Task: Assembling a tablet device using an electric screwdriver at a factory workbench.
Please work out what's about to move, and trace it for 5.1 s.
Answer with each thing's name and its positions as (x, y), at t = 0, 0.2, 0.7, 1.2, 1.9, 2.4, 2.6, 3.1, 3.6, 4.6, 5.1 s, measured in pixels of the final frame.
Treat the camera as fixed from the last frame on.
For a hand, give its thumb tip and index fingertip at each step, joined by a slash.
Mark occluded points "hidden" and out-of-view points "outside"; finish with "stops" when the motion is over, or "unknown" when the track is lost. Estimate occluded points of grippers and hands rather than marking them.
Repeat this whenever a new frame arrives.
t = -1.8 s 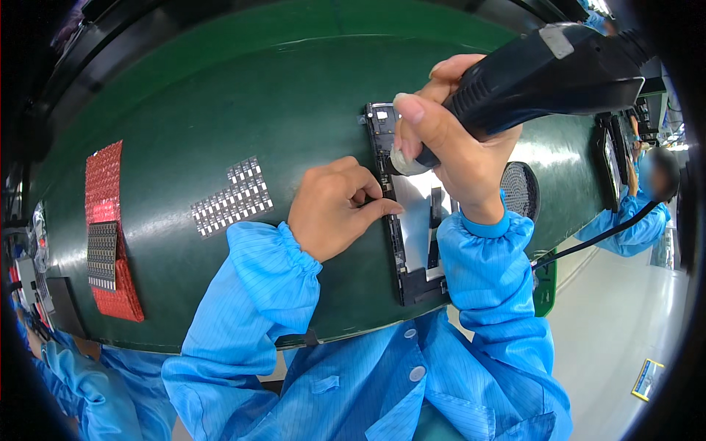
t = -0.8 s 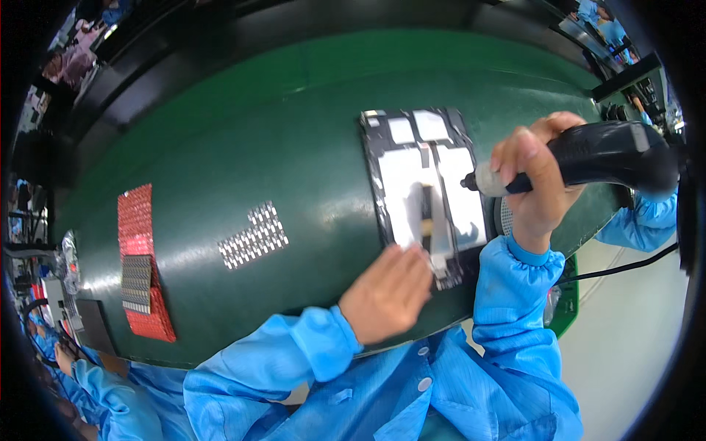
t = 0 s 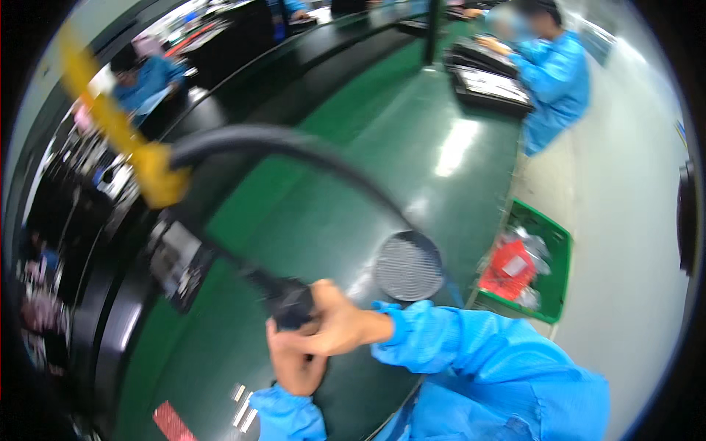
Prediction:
black electric screwdriver: (292, 306) (358, 279) (347, 272) (348, 266) (351, 267) (355, 261) (355, 264) (357, 261) (350, 268) (350, 268) (340, 271)
left hand: (325, 345)/(313, 323) (345, 334)/(338, 315) (349, 330)/(345, 326) (352, 328)/(347, 324) (353, 329)/(346, 323) (351, 327)/(347, 321) (356, 320)/(350, 316) (359, 320)/(353, 314) (350, 331)/(344, 322) stops
right hand: (281, 340)/(276, 312) (312, 328)/(307, 301) (319, 305)/(317, 268) (321, 302)/(318, 264) (317, 308)/(318, 267) (327, 300)/(321, 262) (335, 283)/(325, 253) (338, 280)/(327, 253) (321, 316)/(319, 271) (311, 319)/(311, 277) (310, 317)/(309, 273)

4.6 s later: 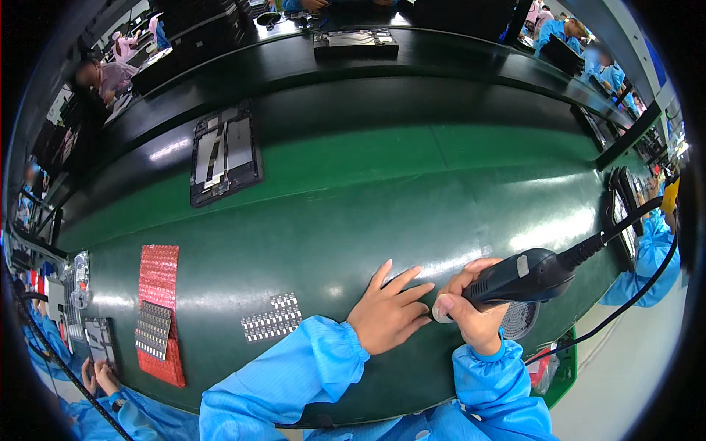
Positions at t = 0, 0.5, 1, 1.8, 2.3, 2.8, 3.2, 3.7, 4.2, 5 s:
black electric screwdriver: (513, 280) (509, 277) (513, 277) (512, 274) (513, 274) (513, 228) (513, 218) (480, 232) (512, 207) (493, 227)
left hand: (426, 321)/(420, 314) (426, 322)/(425, 312) (429, 322)/(427, 314) (431, 323)/(427, 312) (429, 319)/(428, 311) (427, 315)/(427, 308) (421, 318)/(423, 310) (414, 303)/(408, 246) (419, 310)/(421, 260) (416, 308)/(419, 257)
right hand: (441, 297)/(470, 262) (444, 296)/(473, 257) (449, 294)/(479, 255) (452, 290)/(480, 253) (452, 294)/(480, 250) (450, 258)/(478, 220) (439, 262)/(476, 220) (415, 281)/(434, 245) (437, 260)/(458, 231) (421, 270)/(428, 255)

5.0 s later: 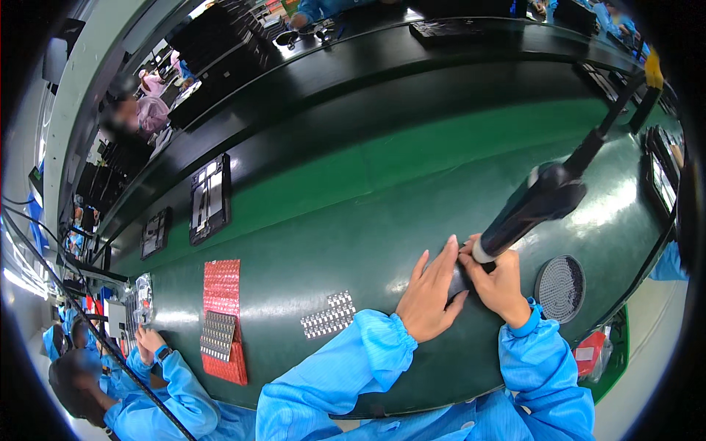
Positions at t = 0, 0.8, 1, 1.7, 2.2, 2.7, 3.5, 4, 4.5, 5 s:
black electric screwdriver: (529, 209) (511, 222) (498, 225) (458, 237) (453, 234) (451, 238) (441, 233) stops
left hand: (464, 297)/(461, 247) (458, 296)/(454, 244) (451, 297)/(450, 251) (449, 292)/(453, 273) (449, 290)/(452, 273) (451, 291)/(453, 271) (446, 290)/(450, 266) stops
right hand: (465, 259)/(471, 245) (455, 280)/(463, 253) (447, 287)/(458, 252) (443, 294)/(446, 257) (442, 294)/(444, 258) stops

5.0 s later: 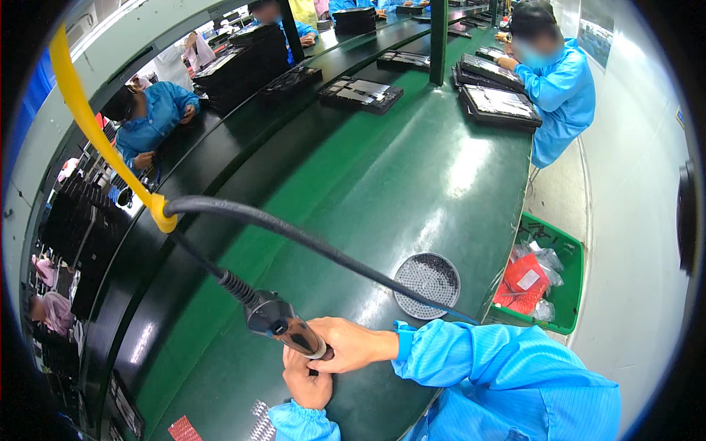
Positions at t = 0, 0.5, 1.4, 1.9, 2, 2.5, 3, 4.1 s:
black electric screwdriver: (279, 323) (279, 322) (288, 319) (292, 315) (309, 309) (331, 299) (356, 287) (355, 297)
left hand: (328, 356)/(319, 339) (328, 356)/(319, 339) (330, 354)/(323, 341) (327, 356)/(323, 342) (330, 356)/(325, 343) (350, 352)/(342, 343) stops
right hand: (316, 366)/(300, 343) (316, 366)/(299, 342) (315, 367)/(301, 344) (315, 368)/(299, 340) (316, 366)/(302, 335) (329, 349)/(311, 314) (344, 340)/(322, 291) (373, 315)/(328, 294)

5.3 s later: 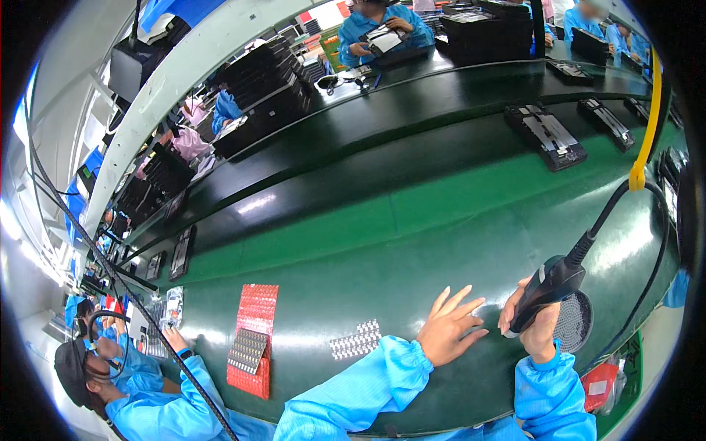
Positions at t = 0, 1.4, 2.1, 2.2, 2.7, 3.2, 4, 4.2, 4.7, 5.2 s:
black electric screwdriver: (546, 291) (544, 289) (544, 295) (545, 297) (540, 291) (535, 297) (508, 293) (487, 300) (510, 273) (641, 260)
black tablet frame with silver panels: (546, 136) (546, 136) (546, 136) (546, 136) (546, 136) (546, 136) (546, 136) (546, 136) (527, 151) (522, 304)
right hand: (550, 313)/(523, 276) (554, 309)/(518, 294) (551, 314)/(518, 281) (551, 314)/(518, 282) (546, 312)/(514, 278) (541, 317)/(509, 294) (512, 318)/(510, 287) (497, 321)/(498, 287) (509, 298)/(527, 265) (593, 272)/(605, 262)

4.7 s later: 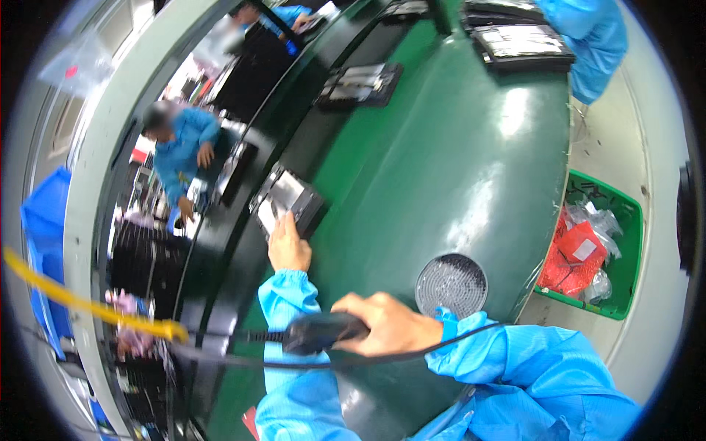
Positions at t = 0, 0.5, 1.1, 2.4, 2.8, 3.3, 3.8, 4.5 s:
black electric screwdriver: (322, 332) (441, 220) (442, 224) (472, 225) (461, 229) (453, 230) (446, 273) (333, 347)
black tablet frame with silver panels: (287, 205) (355, 339) (378, 349) stops
left hand: (299, 242)/(291, 214) (392, 392)/(390, 372) (425, 404)/(432, 394) (449, 323)/(425, 293) (396, 388)/(374, 371) (381, 387)/(355, 372) (341, 398)/(328, 392) (321, 403)/(310, 399)
right hand: (340, 346)/(336, 312) (384, 285)/(398, 258) (397, 276)/(402, 236) (419, 279)/(424, 238) (413, 281)/(416, 243) (408, 284)/(410, 249) (421, 282)/(408, 243) (324, 372)/(308, 339)

